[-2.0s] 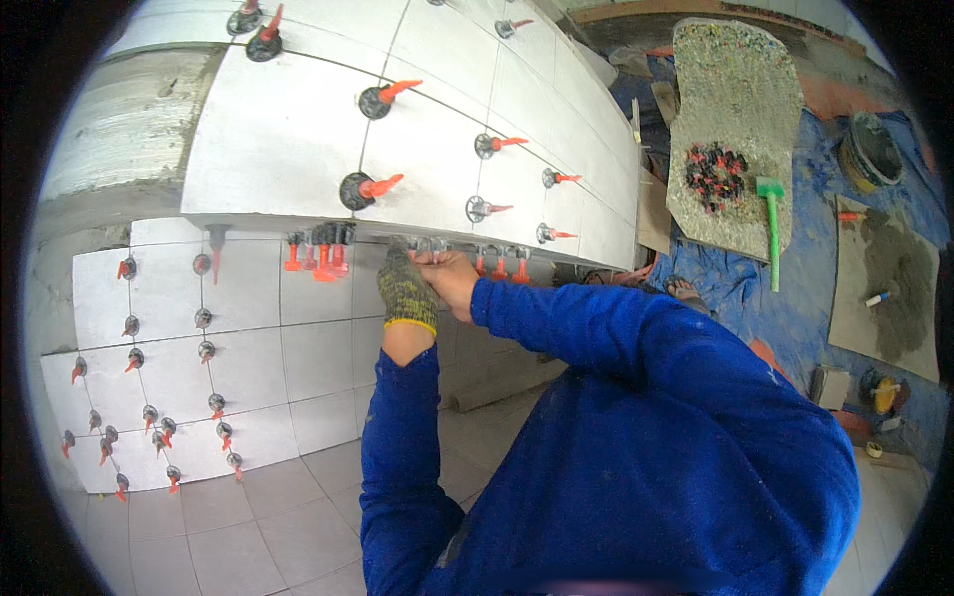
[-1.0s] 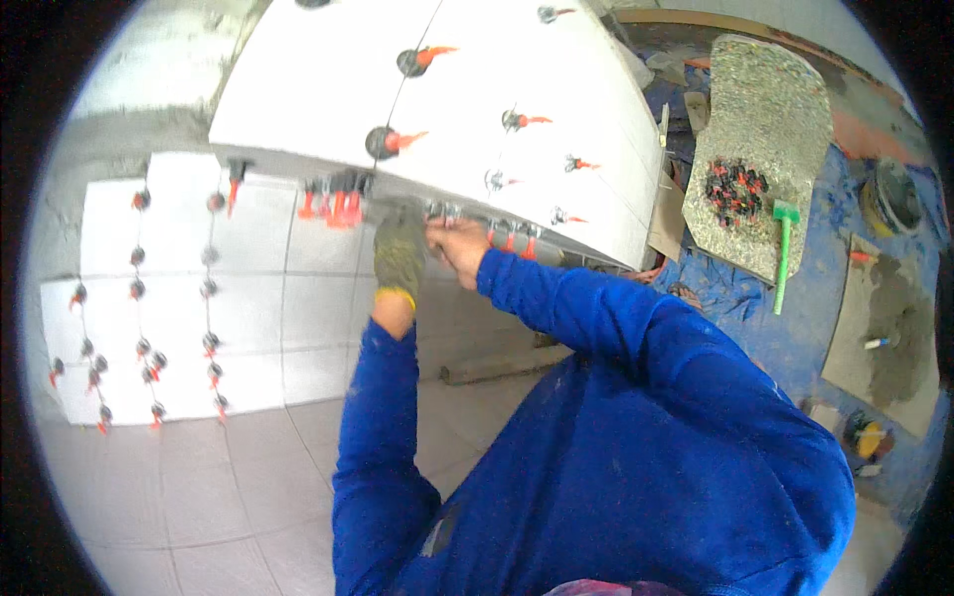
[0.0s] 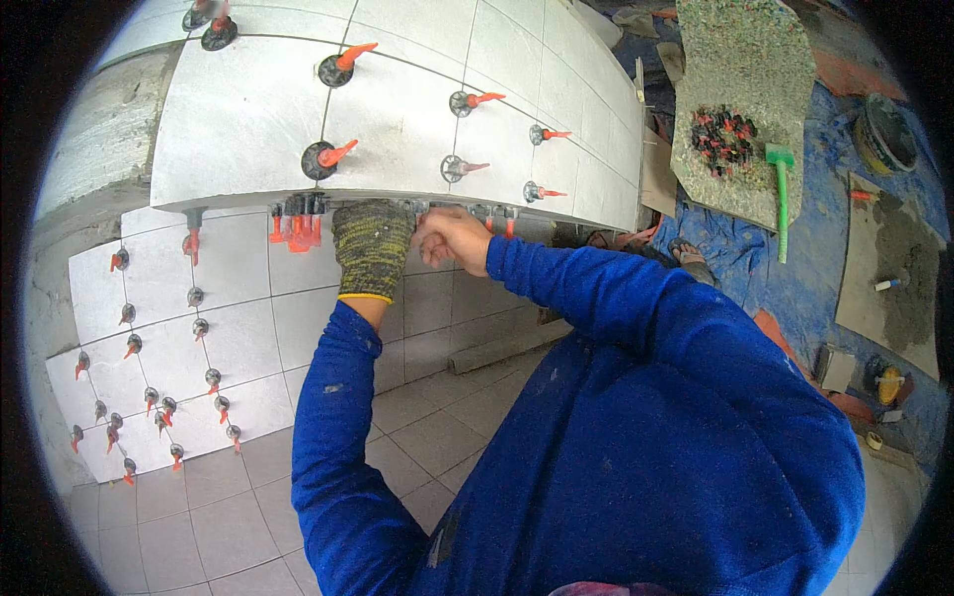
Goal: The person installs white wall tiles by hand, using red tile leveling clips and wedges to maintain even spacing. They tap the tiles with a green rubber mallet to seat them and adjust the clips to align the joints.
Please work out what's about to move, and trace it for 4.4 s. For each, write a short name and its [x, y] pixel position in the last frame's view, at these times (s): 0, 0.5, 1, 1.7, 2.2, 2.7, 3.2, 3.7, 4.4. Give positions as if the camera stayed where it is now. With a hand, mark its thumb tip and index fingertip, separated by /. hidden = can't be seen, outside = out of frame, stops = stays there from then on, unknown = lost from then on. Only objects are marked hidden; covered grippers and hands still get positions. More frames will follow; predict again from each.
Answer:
left hand: [403, 225]/[388, 222] [405, 225]/[386, 222] [400, 227]/[387, 223] [411, 237]/[419, 231] [418, 217]/[436, 213] [408, 210]/[429, 202] [422, 232]/[426, 216] [424, 229]/[428, 212] [433, 245]/[437, 228]
right hand: [419, 229]/[416, 238] [408, 249]/[399, 246] [429, 206]/[419, 219] [426, 227]/[427, 237] [452, 233]/[463, 245] [481, 227]/[492, 239] [428, 205]/[420, 225] [420, 206]/[409, 219] [424, 212]/[419, 223]

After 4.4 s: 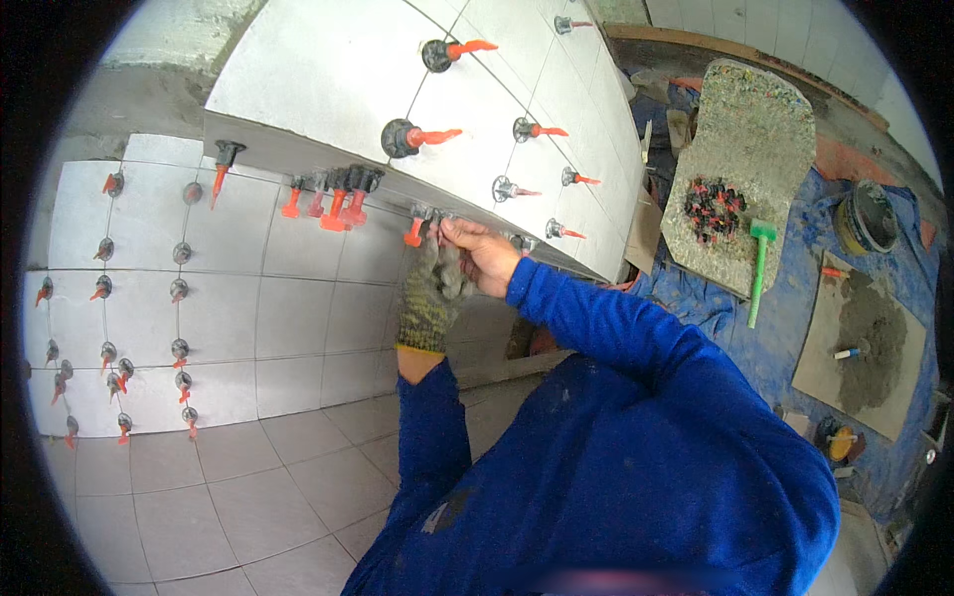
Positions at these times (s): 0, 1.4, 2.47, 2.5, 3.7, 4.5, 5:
left hand: [439, 260]/[445, 244] [403, 252]/[403, 228] [425, 232]/[402, 232] [425, 233]/[401, 233] [424, 227]/[402, 226] [398, 216]/[411, 229] [393, 212]/[406, 218]
right hand: [444, 225]/[436, 235] [444, 237]/[436, 249] [416, 261]/[408, 255] [414, 261]/[407, 254] [415, 252]/[415, 242] [410, 238]/[413, 247] [418, 254]/[409, 243]

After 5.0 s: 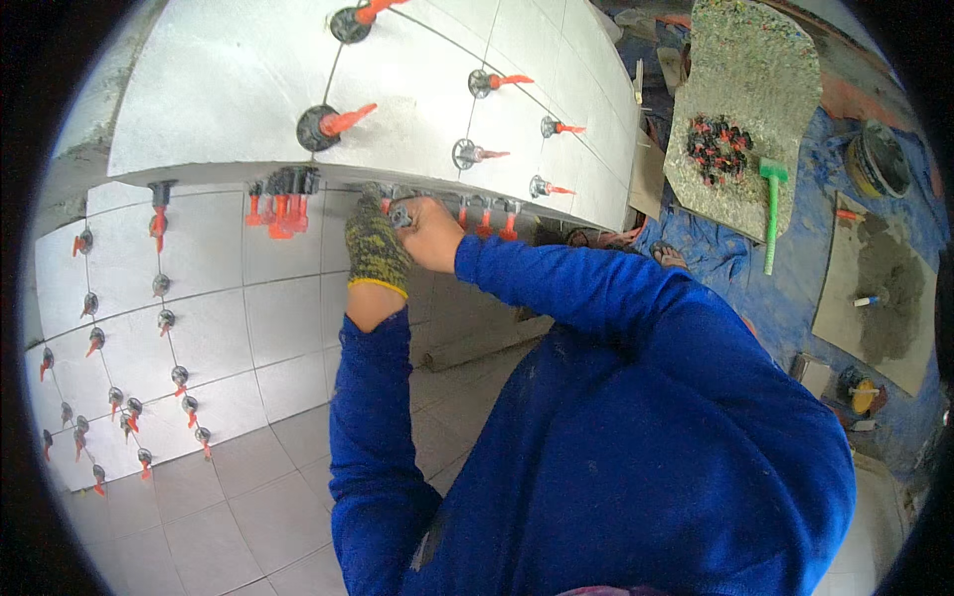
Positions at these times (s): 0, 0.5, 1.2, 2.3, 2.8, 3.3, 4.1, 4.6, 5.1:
red leveling clip with gray round cap: [401, 218] [402, 216] [414, 210] [411, 218] [408, 211] [424, 212] [546, 227] [757, 184] hidden
red leveling clip with gray round cap: [386, 198] [387, 201] hidden hidden hidden [417, 213] stops
left hand: [367, 193]/[381, 197] [392, 209]/[377, 202] [398, 199]/[371, 206] [391, 203]/[369, 203] [381, 215]/[377, 206] [414, 225]/[416, 208] [511, 280]/[519, 250] [473, 190]/[446, 171] [449, 177]/[414, 160]
right hand: [396, 234]/[387, 224] [393, 238]/[395, 230] [380, 236]/[377, 231] [386, 230]/[378, 229] [382, 223]/[378, 225] [396, 228]/[401, 241] [538, 237]/[527, 228] [751, 159]/[742, 163] unknown

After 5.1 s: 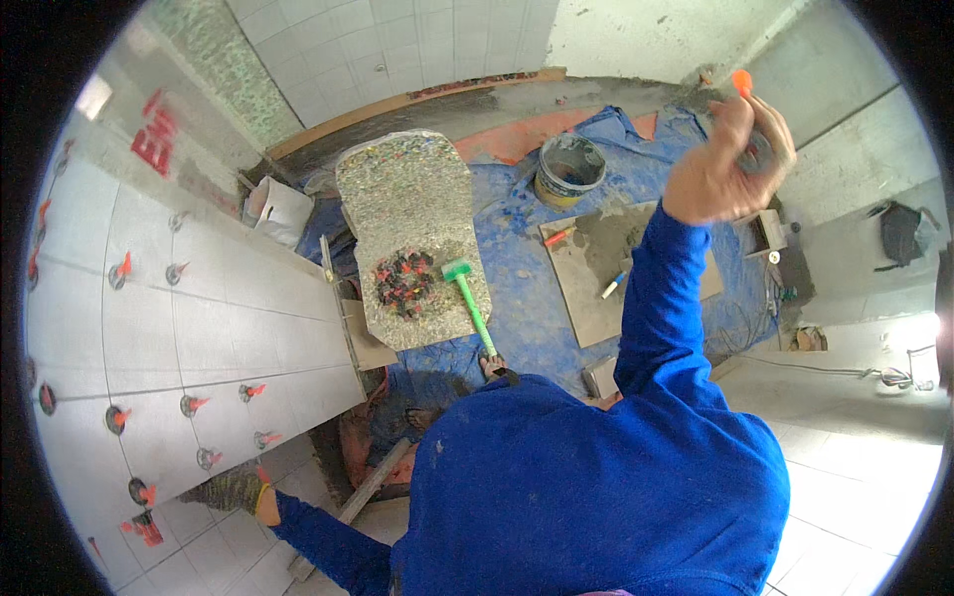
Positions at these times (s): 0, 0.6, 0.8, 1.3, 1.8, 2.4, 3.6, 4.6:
left hand: [215, 443]/[188, 439] [254, 439]/[224, 447] [239, 432]/[219, 435] [198, 466]/[194, 465] [201, 456]/[197, 456] [231, 429]/[205, 447] [227, 432]/[208, 432] [256, 473]/[229, 469]
right hand: [727, 109]/[739, 113] [573, 343]/[581, 334] [579, 296]/[583, 295] [471, 326]/[471, 321] [578, 355]/[581, 350] [582, 362]/[582, 356] [567, 358]/[566, 349] [514, 303]/[515, 300]

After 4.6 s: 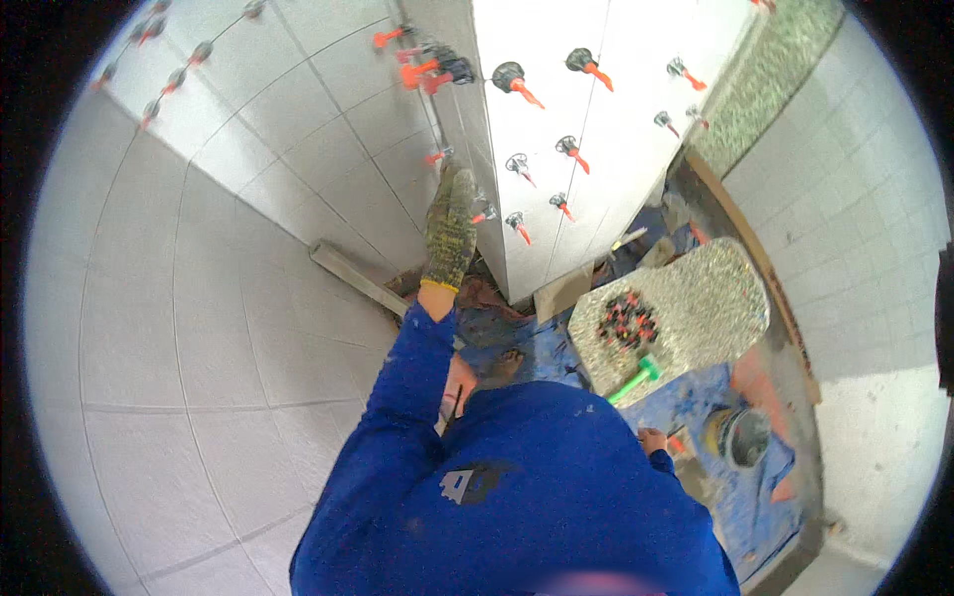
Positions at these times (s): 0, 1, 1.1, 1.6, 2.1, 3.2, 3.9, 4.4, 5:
green rubber mallet: [635, 380] [635, 380] [630, 379] [619, 385] [630, 378] [475, 229] [422, 210] [442, 204] [497, 280]
left hand: [470, 207]/[466, 174] [459, 133]/[452, 103] [461, 125]/[455, 97] [394, 111]/[404, 103] [438, 186]/[424, 159] [433, 89]/[434, 71] [433, 81]/[430, 68] [425, 80]/[426, 63] [433, 129]/[431, 106]
right hand: [641, 425]/[641, 424] [601, 412]/[600, 416] [598, 404]/[600, 411] [573, 408]/[574, 402] [592, 395]/[593, 396] [487, 259]/[507, 229] [445, 230]/[459, 204] [446, 223]/[474, 212] [512, 309]/[529, 296]

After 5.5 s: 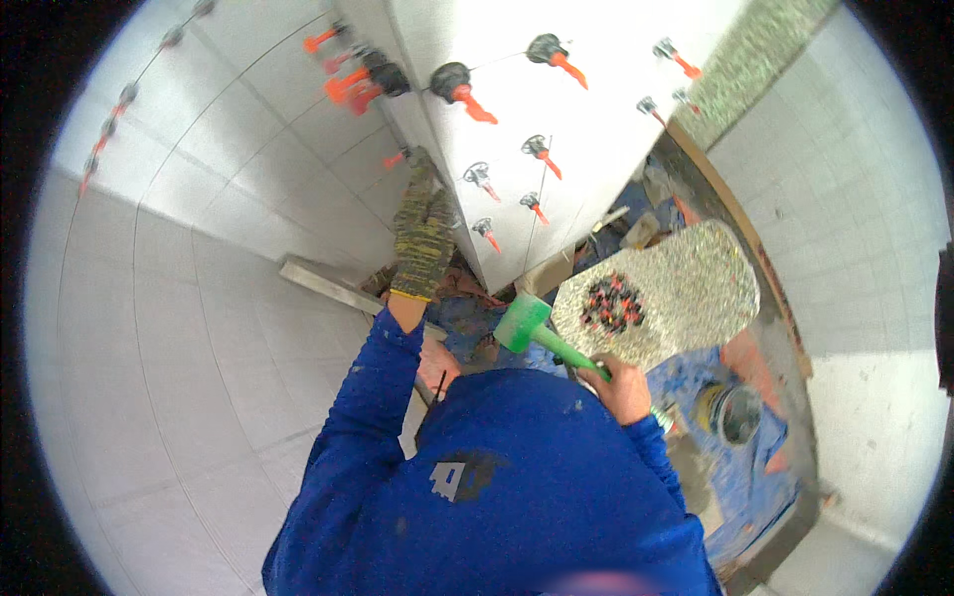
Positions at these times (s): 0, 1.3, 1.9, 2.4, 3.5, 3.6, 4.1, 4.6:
green rubber mallet: [559, 346] [402, 241] [442, 211] [438, 208] [548, 351] [549, 350] [620, 409] [623, 386]
left hand: [449, 216]/[443, 180] [401, 109]/[390, 84] [403, 110]/[390, 88] [398, 108]/[389, 88] [447, 233]/[446, 199] [447, 241]/[447, 209] [458, 214]/[439, 177] [429, 196]/[411, 155]
right hand: [582, 374]/[596, 364] [423, 265]/[431, 241] [465, 242]/[475, 225] [452, 230]/[472, 225] [574, 383]/[579, 369] [576, 382]/[581, 368] [603, 417]/[609, 417] [610, 392]/[610, 392]

